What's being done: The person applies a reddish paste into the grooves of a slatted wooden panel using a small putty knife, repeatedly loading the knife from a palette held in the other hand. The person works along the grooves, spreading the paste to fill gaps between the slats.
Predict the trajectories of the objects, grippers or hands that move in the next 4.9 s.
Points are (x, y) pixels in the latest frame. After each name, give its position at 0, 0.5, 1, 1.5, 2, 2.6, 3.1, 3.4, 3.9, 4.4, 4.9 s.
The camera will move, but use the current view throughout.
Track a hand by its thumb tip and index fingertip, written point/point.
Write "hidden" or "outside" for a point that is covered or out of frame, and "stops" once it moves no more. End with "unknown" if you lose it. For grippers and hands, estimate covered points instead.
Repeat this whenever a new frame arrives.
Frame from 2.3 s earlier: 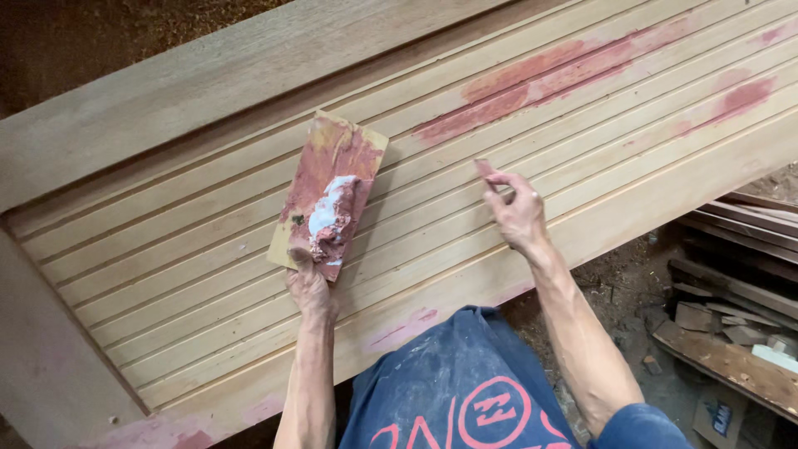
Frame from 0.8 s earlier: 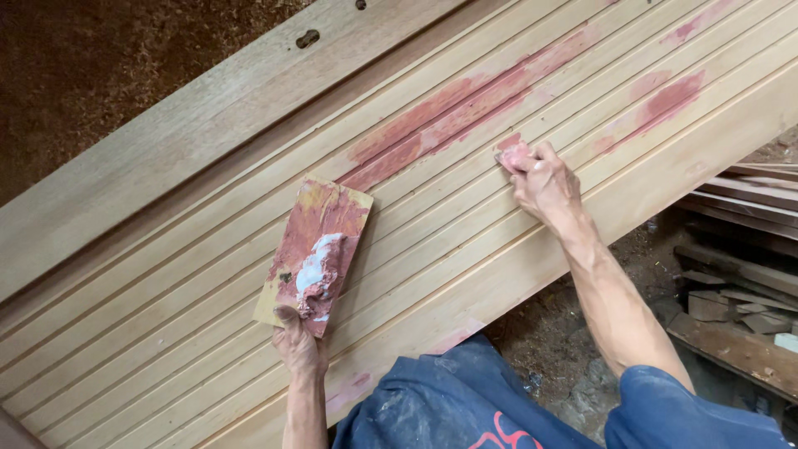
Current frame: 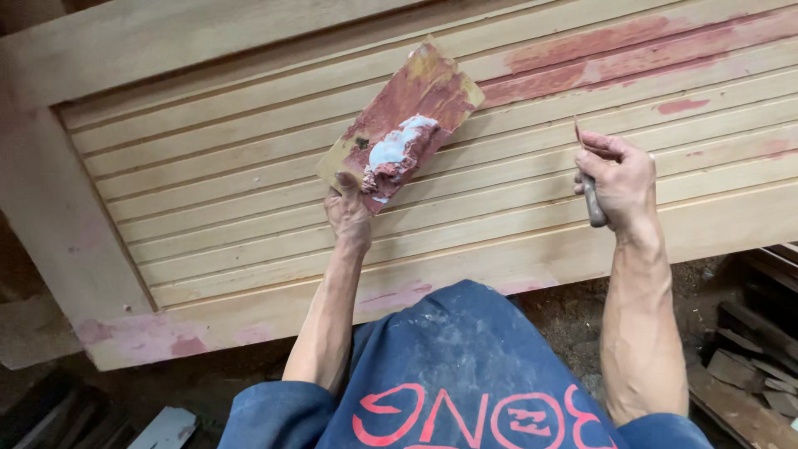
wooden palette with putty: (401, 127) (334, 144) (305, 145) (292, 152) (291, 157) (324, 163) stops
small putty knife: (589, 177) (528, 150) (502, 140) (481, 130) (528, 71) (474, 60) (474, 60) (496, 53) (471, 60) (499, 35) (465, 91)
left hand: (342, 178)/(356, 162) (286, 183)/(300, 174) (255, 199)/(277, 185) (250, 205)/(272, 201) (252, 208)/(270, 196) (278, 198)/(294, 201) stops
right hand: (578, 152)/(581, 138) (523, 151)/(531, 130) (492, 145)/(499, 124) (471, 137)/(469, 118) (538, 85)/(510, 52) (486, 77)/(457, 101) (483, 66)/(461, 93) (504, 67)/(477, 87) (483, 76)/(456, 95) (510, 55)/(478, 73) (462, 105)/(456, 105)

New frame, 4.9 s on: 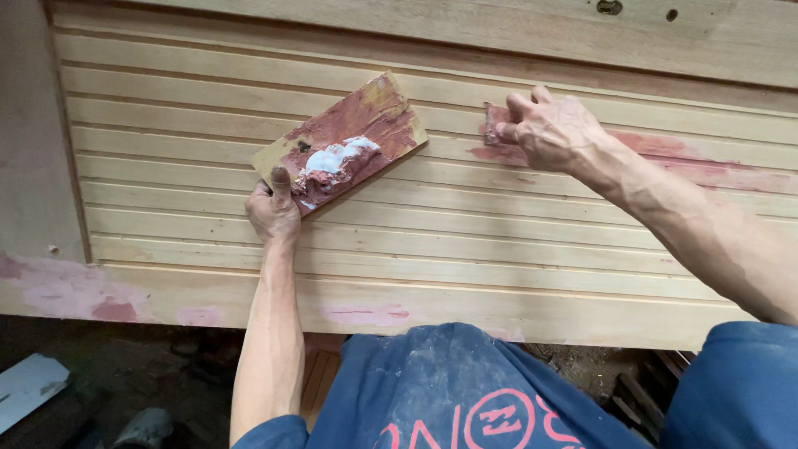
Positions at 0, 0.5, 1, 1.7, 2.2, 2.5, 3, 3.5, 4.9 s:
wooden palette with putty: (340, 145) (337, 133) (350, 145) (289, 118) (292, 132) (279, 145) (294, 141) (293, 153) (261, 137)
small putty knife: (509, 126) (541, 156) (490, 157) (505, 201) (462, 207) (464, 198) (443, 196) (482, 206) (421, 196)
left hand: (283, 170)/(289, 179) (276, 157)/(284, 169) (286, 168)/(298, 168) (231, 188)/(248, 161) (233, 190)/(245, 172) (223, 199)/(243, 184) (243, 193)/(261, 195) (246, 200)/(265, 213) (194, 194)/(212, 177)
right hand: (504, 139)/(493, 136) (557, 158)/(556, 122) (512, 137)/(549, 126) (511, 193)/(504, 170) (451, 216)/(459, 197) (452, 206)/(462, 185) (434, 201)/(439, 183) (474, 211)/(477, 193) (421, 183)/(419, 191)

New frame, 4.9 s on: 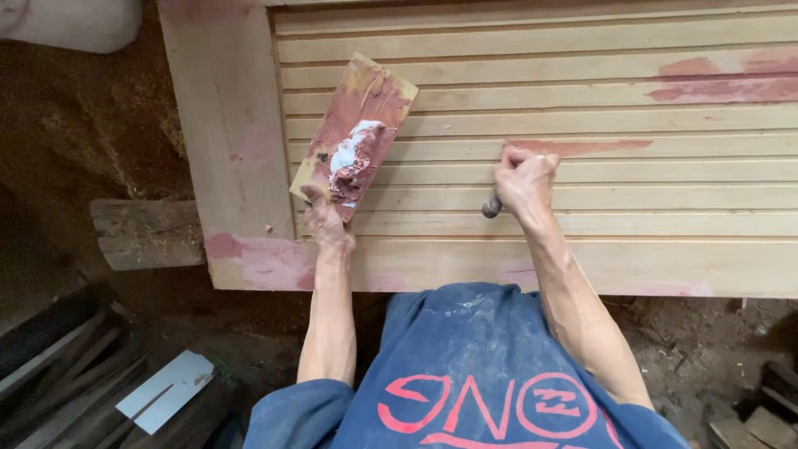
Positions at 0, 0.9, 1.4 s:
wooden palette with putty: (354, 136) (342, 147) (314, 160)
small putty knife: (505, 178) (560, 183) (497, 207)
left hand: (304, 189)/(318, 176) (286, 204)/(304, 186) (270, 227)/(284, 213)
right hand: (504, 164)/(503, 173) (551, 167)/(552, 161) (489, 193)/(492, 176)

